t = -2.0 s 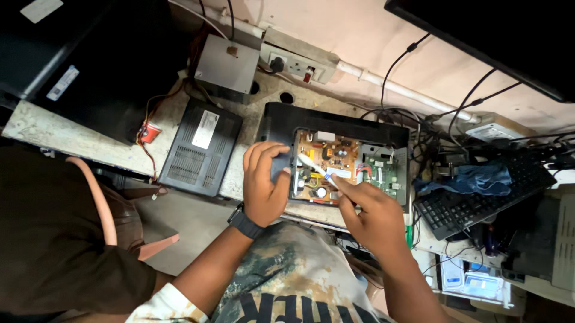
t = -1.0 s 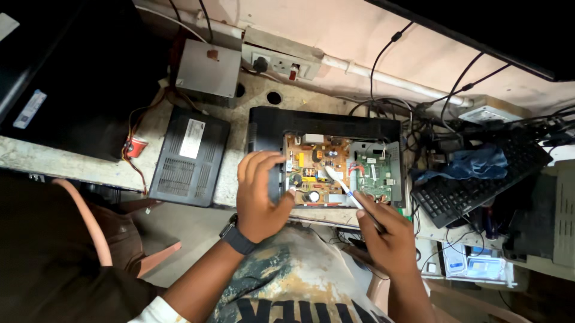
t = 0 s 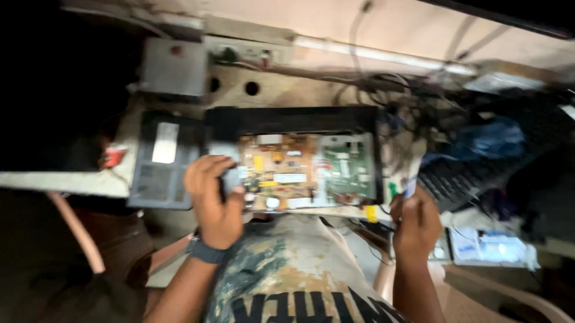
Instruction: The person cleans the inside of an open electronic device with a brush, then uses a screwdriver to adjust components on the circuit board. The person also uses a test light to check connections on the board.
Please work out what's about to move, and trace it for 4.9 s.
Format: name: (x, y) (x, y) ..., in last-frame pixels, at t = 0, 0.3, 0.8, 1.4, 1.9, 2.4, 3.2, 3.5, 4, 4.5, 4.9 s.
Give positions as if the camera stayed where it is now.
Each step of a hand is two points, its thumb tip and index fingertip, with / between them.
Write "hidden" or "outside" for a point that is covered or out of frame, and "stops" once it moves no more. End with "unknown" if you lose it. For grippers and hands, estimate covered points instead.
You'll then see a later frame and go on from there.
white and blue toothbrush: (412, 179) (407, 184) (390, 178) (383, 178) (383, 178) (383, 178) (383, 178) (383, 178) (383, 178) hidden hidden
long yellow screwdriver: (370, 205) (370, 205) (370, 205) (380, 168) (474, 196) outside outside outside outside outside outside
left hand: (236, 191)/(228, 165) (238, 181)/(230, 162) (233, 191)/(225, 171) (225, 187)/(219, 164) (229, 185)/(224, 163) (276, 218)/(280, 178) (228, 198)/(236, 172) (227, 194)/(237, 170) (226, 193)/(237, 170) (225, 188)/(230, 171) (227, 190)/(226, 174)
right hand: (405, 201)/(405, 190) (402, 200)/(401, 196) (386, 188)/(396, 185) (384, 205)/(388, 203) (509, 226)/(511, 220) outside/(563, 184) (213, 280)/(221, 146) (208, 275)/(220, 153) (217, 267)/(224, 155) (124, 305)/(156, 173) (228, 297)/(201, 208)

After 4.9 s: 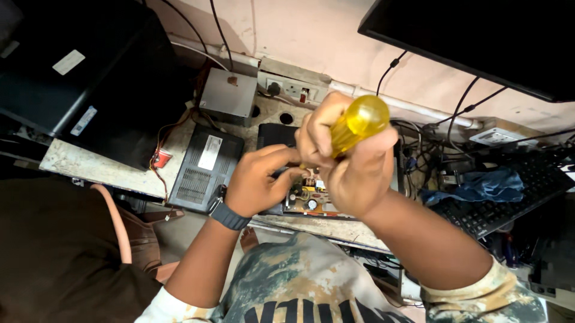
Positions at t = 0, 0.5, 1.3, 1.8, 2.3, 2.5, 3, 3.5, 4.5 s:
long yellow screwdriver: (340, 144) (343, 139) (335, 121) (305, 120) (294, 129) (309, 123) (301, 134) (315, 131) (326, 139)
left hand: (299, 172)/(301, 159) (301, 171)/(304, 159) (296, 167)/(300, 157) (291, 160)/(294, 143) (293, 164)/(287, 149) (297, 161)/(293, 145) (296, 164)/(295, 150) (291, 163)/(292, 152) (297, 175)/(296, 169)
right hand: (395, 143)/(325, 148) (409, 139)/(338, 152) (312, 136)/(335, 139) (296, 122)/(314, 106) (305, 139)/(306, 112) (298, 130)/(318, 118) (308, 141)/(302, 127) (313, 118)/(322, 84) (366, 172)/(361, 156)

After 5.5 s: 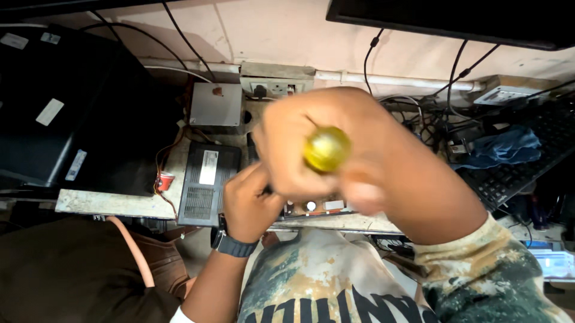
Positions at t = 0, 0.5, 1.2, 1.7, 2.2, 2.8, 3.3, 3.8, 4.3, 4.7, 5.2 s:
long yellow screwdriver: (323, 156) (274, 156) (275, 135) (305, 185) (287, 134) (284, 153) (286, 135) (277, 166) (264, 163) (272, 160) (274, 155)
left hand: (284, 181)/(277, 173) (282, 175)/(275, 161) (275, 183)/(273, 178) (283, 191)/(276, 181) (279, 169)/(273, 158) (283, 180)/(281, 170) (284, 174)/(275, 160) (287, 174)/(274, 158) (280, 179)/(279, 163) (279, 181)/(277, 171) (278, 178)/(275, 166)
right hand: (338, 213)/(334, 172) (230, 160)/(250, 157) (244, 145)/(243, 123) (346, 238)/(336, 195) (256, 125)/(286, 55) (314, 108)/(265, 154) (266, 151)/(255, 117) (299, 133)/(252, 135) (285, 158)/(240, 127) (261, 167)/(260, 133) (266, 162)/(267, 127)

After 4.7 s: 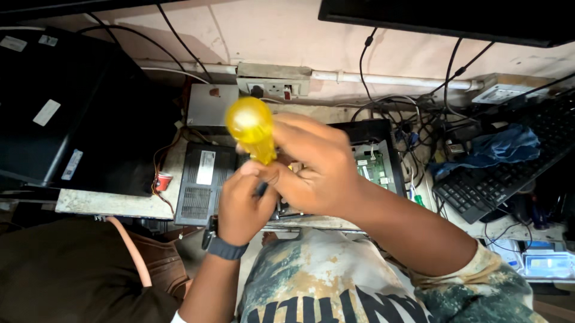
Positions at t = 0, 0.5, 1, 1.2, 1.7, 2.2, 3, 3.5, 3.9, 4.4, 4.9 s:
long yellow screwdriver: (266, 160) (268, 155) (268, 166) (274, 161) (272, 164) (280, 176) (255, 179) (235, 213) (206, 220) (207, 212) (252, 222)
left hand: (275, 180)/(273, 171) (274, 177)/(270, 166) (277, 180)/(273, 171) (277, 178)/(273, 166) (276, 177)/(272, 168) (276, 180)/(273, 169) (279, 176)/(274, 164) (283, 185)/(274, 174) (251, 188)/(242, 179) (215, 191)/(216, 187) (256, 193)/(256, 180)
right hand: (253, 166)/(250, 132) (257, 161)/(257, 126) (262, 171)/(260, 126) (270, 166)/(258, 127) (270, 174)/(257, 123) (284, 174)/(262, 132) (293, 160)/(277, 128) (282, 184)/(276, 171) (357, 168)/(355, 158) (436, 212)/(439, 206) (420, 261)/(419, 255)

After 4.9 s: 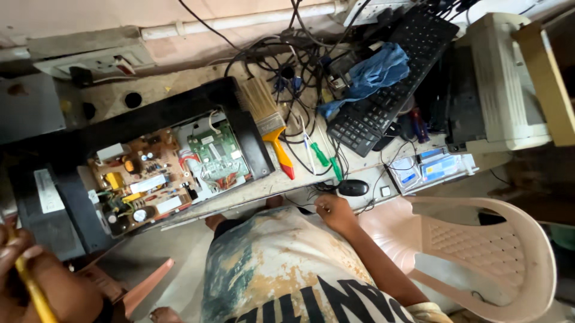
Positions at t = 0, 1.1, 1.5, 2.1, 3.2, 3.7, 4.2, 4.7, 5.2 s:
long yellow screwdriver: (36, 292) outside outside outside outside outside (30, 245) (45, 227) (63, 211)
left hand: (31, 252)/(18, 238) (25, 322)/(9, 321) outside outside outside outside (52, 246)/(46, 220) (55, 235)/(48, 201) (68, 223)/(64, 194)
right hand: (320, 208)/(319, 203) (286, 208)/(282, 203) (250, 220)/(253, 217) (136, 253)/(134, 249) (172, 251)/(174, 247) (217, 239)/(209, 235) (88, 216)/(83, 199) (85, 211)/(85, 203) (89, 209)/(84, 202)

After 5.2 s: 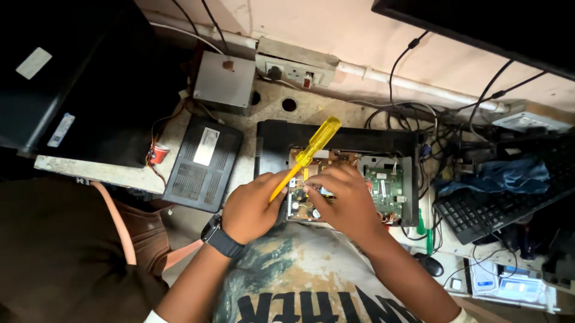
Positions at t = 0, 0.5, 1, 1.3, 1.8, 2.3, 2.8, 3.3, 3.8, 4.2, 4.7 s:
white and blue toothbrush: (415, 205) (415, 205) (415, 205) (415, 205) (415, 205) (415, 205) (415, 205) (415, 205) (415, 205) (428, 197) (438, 203)
long yellow screwdriver: (286, 181) (281, 177) (248, 185) (243, 194) (243, 198) (233, 195) (168, 231) (217, 275) (335, 311) (276, 272) (258, 221)
left hand: (284, 192)/(293, 169) (287, 185)/(293, 170) (268, 191)/(271, 170) (262, 198)/(264, 177) (260, 199)/(265, 179) (255, 197)/(258, 177) (210, 216)/(217, 197) (249, 276)/(267, 230) (367, 318)/(370, 278) (268, 290)/(275, 247) (259, 201)/(262, 173)
right hand: (308, 191)/(309, 184) (312, 190)/(313, 184) (312, 190)/(313, 185) (307, 190)/(307, 183) (304, 191)/(303, 183) (306, 190)/(306, 179) (375, 175)/(373, 165) (425, 210)/(418, 201) (421, 262)/(414, 248) (437, 217)/(440, 218) (450, 218)/(449, 214)

